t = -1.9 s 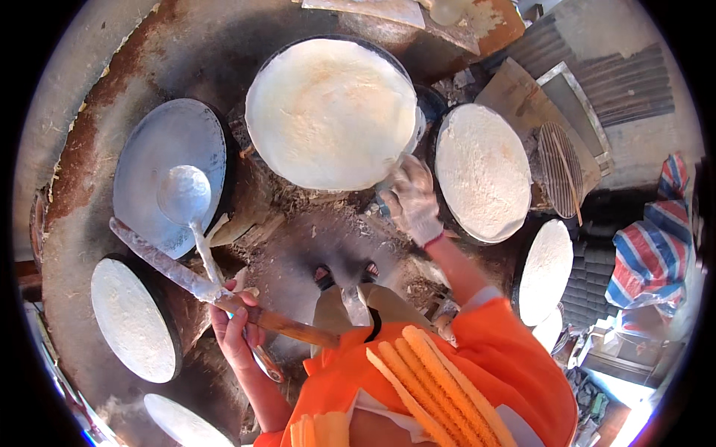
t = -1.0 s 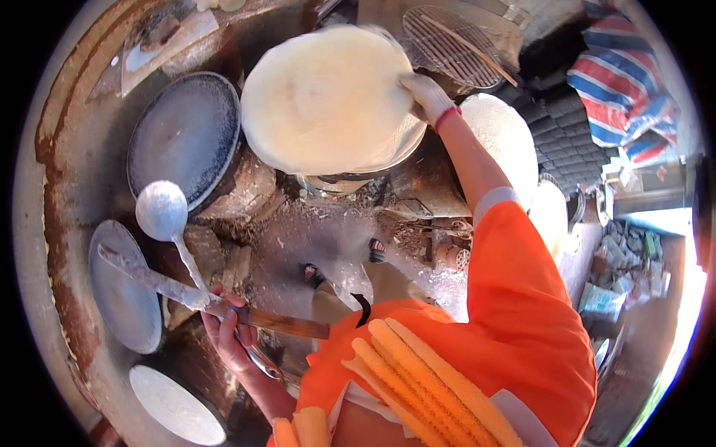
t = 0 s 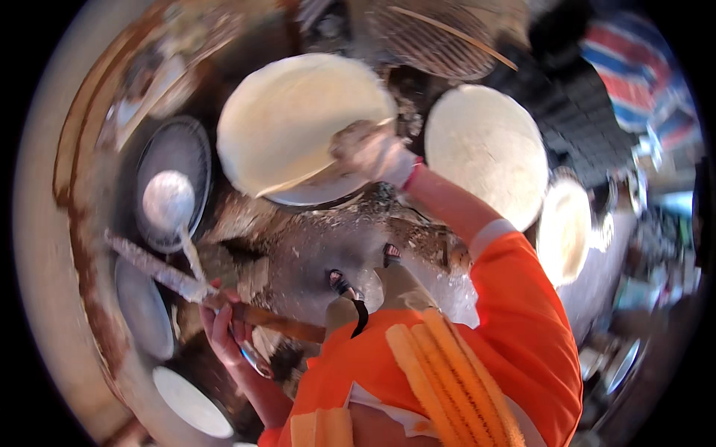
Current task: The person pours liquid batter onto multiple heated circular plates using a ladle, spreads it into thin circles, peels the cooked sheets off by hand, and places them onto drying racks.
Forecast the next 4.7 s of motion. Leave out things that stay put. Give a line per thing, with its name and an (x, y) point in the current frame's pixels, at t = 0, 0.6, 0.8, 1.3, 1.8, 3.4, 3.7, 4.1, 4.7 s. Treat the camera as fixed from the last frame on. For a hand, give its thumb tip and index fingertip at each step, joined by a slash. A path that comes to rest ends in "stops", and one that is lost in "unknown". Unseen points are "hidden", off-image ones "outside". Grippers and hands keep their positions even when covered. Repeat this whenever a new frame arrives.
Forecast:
metal ladle: (195, 263) (206, 269) (192, 267) (192, 263) (222, 256) outside outside outside outside
long wooden spreading spatula: (210, 297) (217, 295) (203, 296) (202, 292) (230, 303) outside outside outside outside
thin round cooked sheet: (302, 123) (304, 125) (302, 125) (329, 55) (643, 157) hidden hidden hidden hidden
left hand: (224, 309)/(213, 284) (236, 307)/(225, 285) (222, 306)/(210, 284) (221, 303)/(211, 281) (245, 321)/(239, 288) outside outside outside outside
right hand: (341, 164)/(335, 157) (356, 165)/(349, 140) (344, 179)/(337, 166) (389, 66)/(402, 55) (665, 233)/(658, 233) outside outside outside outside

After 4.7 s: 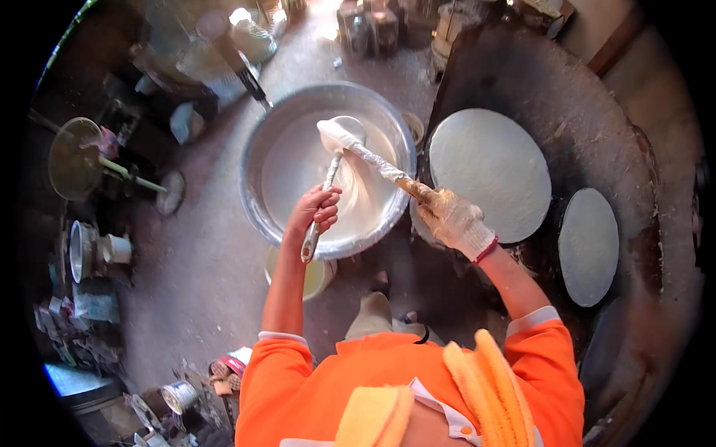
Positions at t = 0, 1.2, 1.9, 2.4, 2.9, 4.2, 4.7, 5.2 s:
metal ladle: (330, 181) (260, 208) (612, 350) (610, 351) (614, 342) (627, 310) (602, 297) (616, 319)
long wooden spreading spatula: (392, 173) (346, 206) (575, 375) (596, 373) (581, 390) (607, 357) (603, 350) (586, 360)
left hand: (331, 188)/(336, 190) (260, 216)/(273, 221) (609, 350)/(602, 357) (600, 341)/(611, 345) (602, 333)/(613, 336) (612, 316)/(620, 309) (581, 308)/(596, 298) (599, 333)/(606, 325)
right hand: (424, 211)/(411, 186) (393, 251)/(398, 235) (547, 390)/(552, 385) (582, 379)/(581, 378) (566, 390)/(562, 392) (594, 369)/(594, 365) (593, 365)/(593, 361) (567, 382)/(565, 374)

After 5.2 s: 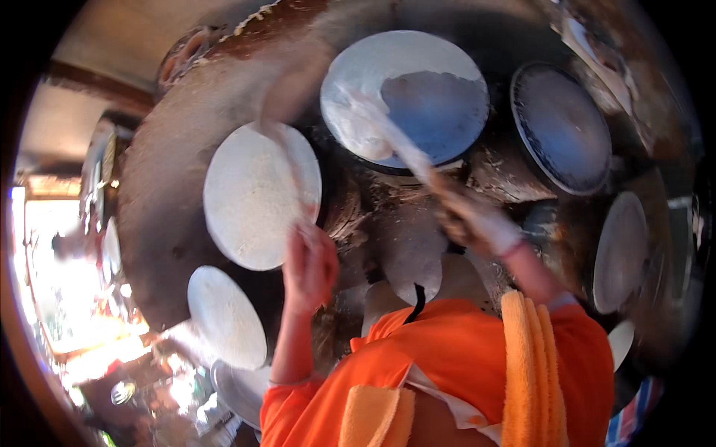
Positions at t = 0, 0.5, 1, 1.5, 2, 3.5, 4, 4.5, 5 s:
metal ladle: (295, 184) (255, 241) (294, 259) (294, 214) (353, 192) (339, 156) (328, 123) (340, 159) outside
long wooden spreading spatula: (412, 156) (357, 167) (385, 174) (440, 177) (479, 151) (462, 115) (454, 132) (401, 148) (392, 182)
left hand: (314, 235)/(308, 206) (273, 278)/(280, 264) (308, 294)/(308, 276) (315, 248)/(313, 229) (367, 229)/(366, 211) (346, 180)/(354, 171) (337, 122)/(332, 133) (334, 169)/(347, 162) outside/(524, 4)
right hand: (442, 202)/(433, 197) (357, 199)/(357, 203) (396, 178)/(391, 192) (458, 211)/(454, 221) (488, 185)/(488, 196) (467, 157)/(467, 138) (466, 186)/(462, 169) (425, 169)/(416, 158) (420, 209)/(418, 205)

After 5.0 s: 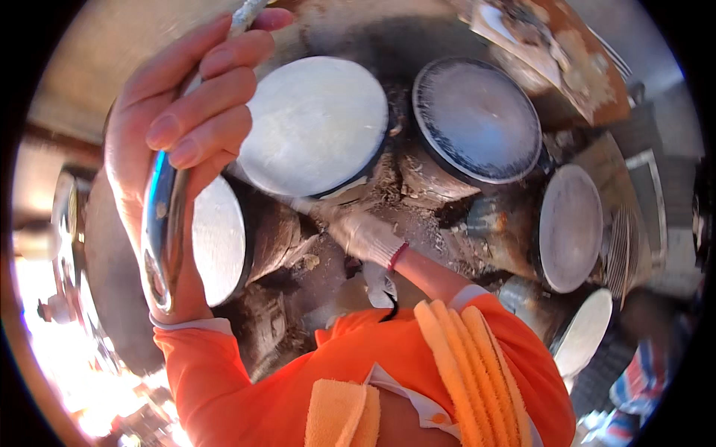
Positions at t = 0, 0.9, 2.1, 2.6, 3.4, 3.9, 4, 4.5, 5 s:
metal ladle: (196, 78) (487, 111) (422, 95) (429, 67) (414, 178) (309, 151) (298, 175) (335, 188) (388, 169)
long wooden spreading spatula: (308, 208) (519, 159) (495, 108) (473, 112) (490, 174) (405, 120) (416, 132) (408, 150) (431, 166)
left hand: (219, 27)/(285, 27) (458, 123)/(478, 109) (425, 107)/(427, 102) (431, 89)/(425, 73) (398, 224)/(402, 202) (315, 211)/(307, 174) (310, 232)/(302, 194) (339, 240)/(335, 210) (390, 210)/(383, 182)
right hand: (338, 229)/(337, 225) (492, 185)/(498, 174) (511, 142)/(508, 125) (502, 144)/(493, 128) (516, 216)/(503, 208) (393, 154)/(388, 153) (401, 159)/(397, 157) (411, 195)/(409, 192) (437, 223)/(440, 216)

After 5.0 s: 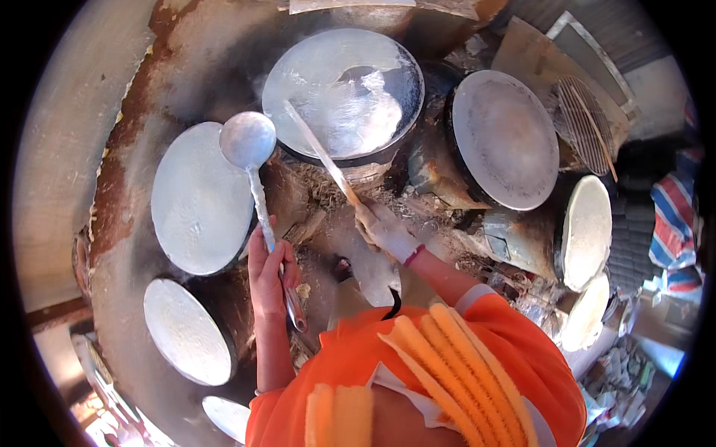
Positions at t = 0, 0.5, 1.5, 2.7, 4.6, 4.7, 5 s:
metal ladle: (263, 212) (305, 178) (313, 121) (280, 176) (272, 383) (279, 399) outside
long wooden spreading spatula: (331, 168) (376, 173) (393, 95) (381, 109) (197, 245) (190, 245) (202, 280)
left hand: (281, 248)/(269, 224) (322, 212)/(313, 186) (304, 153)/(311, 133) (284, 191)/(290, 175) (291, 401)/(286, 390) (299, 414)/(294, 404) outside
right hand: (365, 217)/(366, 208) (416, 191)/(415, 195) (408, 127)/(411, 116) (390, 133)/(382, 117) (234, 247)/(242, 236) (224, 251)/(232, 238) (234, 297)/(251, 286)

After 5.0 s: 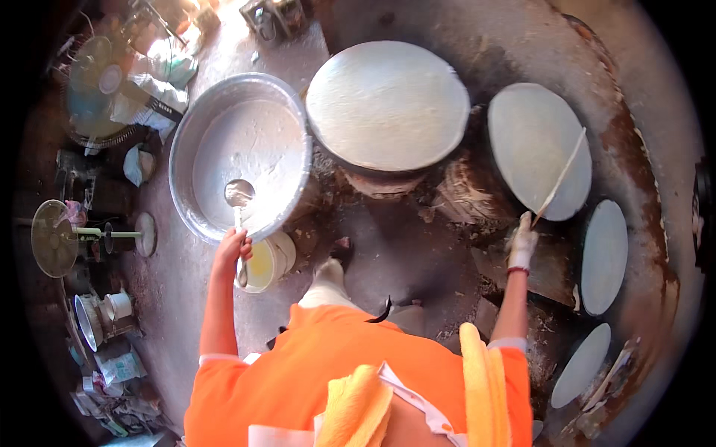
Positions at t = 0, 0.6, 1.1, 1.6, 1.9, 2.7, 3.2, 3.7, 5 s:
metal ladle: (238, 227) (229, 197) (68, 163) (241, 208) (244, 208) (255, 211) (267, 213) (160, 166) (544, 345)
long wooden spreading spatula: (554, 192) (270, 188) (133, 135) (229, 209) (244, 234) (253, 218) (291, 185) (217, 165) (511, 380)
left hand: (248, 231)/(250, 233) (217, 203)/(231, 201) (66, 172)/(82, 159) (239, 216)/(245, 213) (239, 232)/(243, 222) (263, 225)/(261, 219) (266, 214)/(267, 217) (140, 189)/(153, 179) (511, 361)/(513, 359)
right hand: (526, 212)/(515, 224) (285, 210)/(276, 191) (164, 180)/(142, 145) (258, 232)/(255, 207) (389, 224)/(384, 226) (315, 223)/(311, 224) (313, 218)/(320, 205) (261, 204)/(250, 178) (482, 394)/(488, 386)

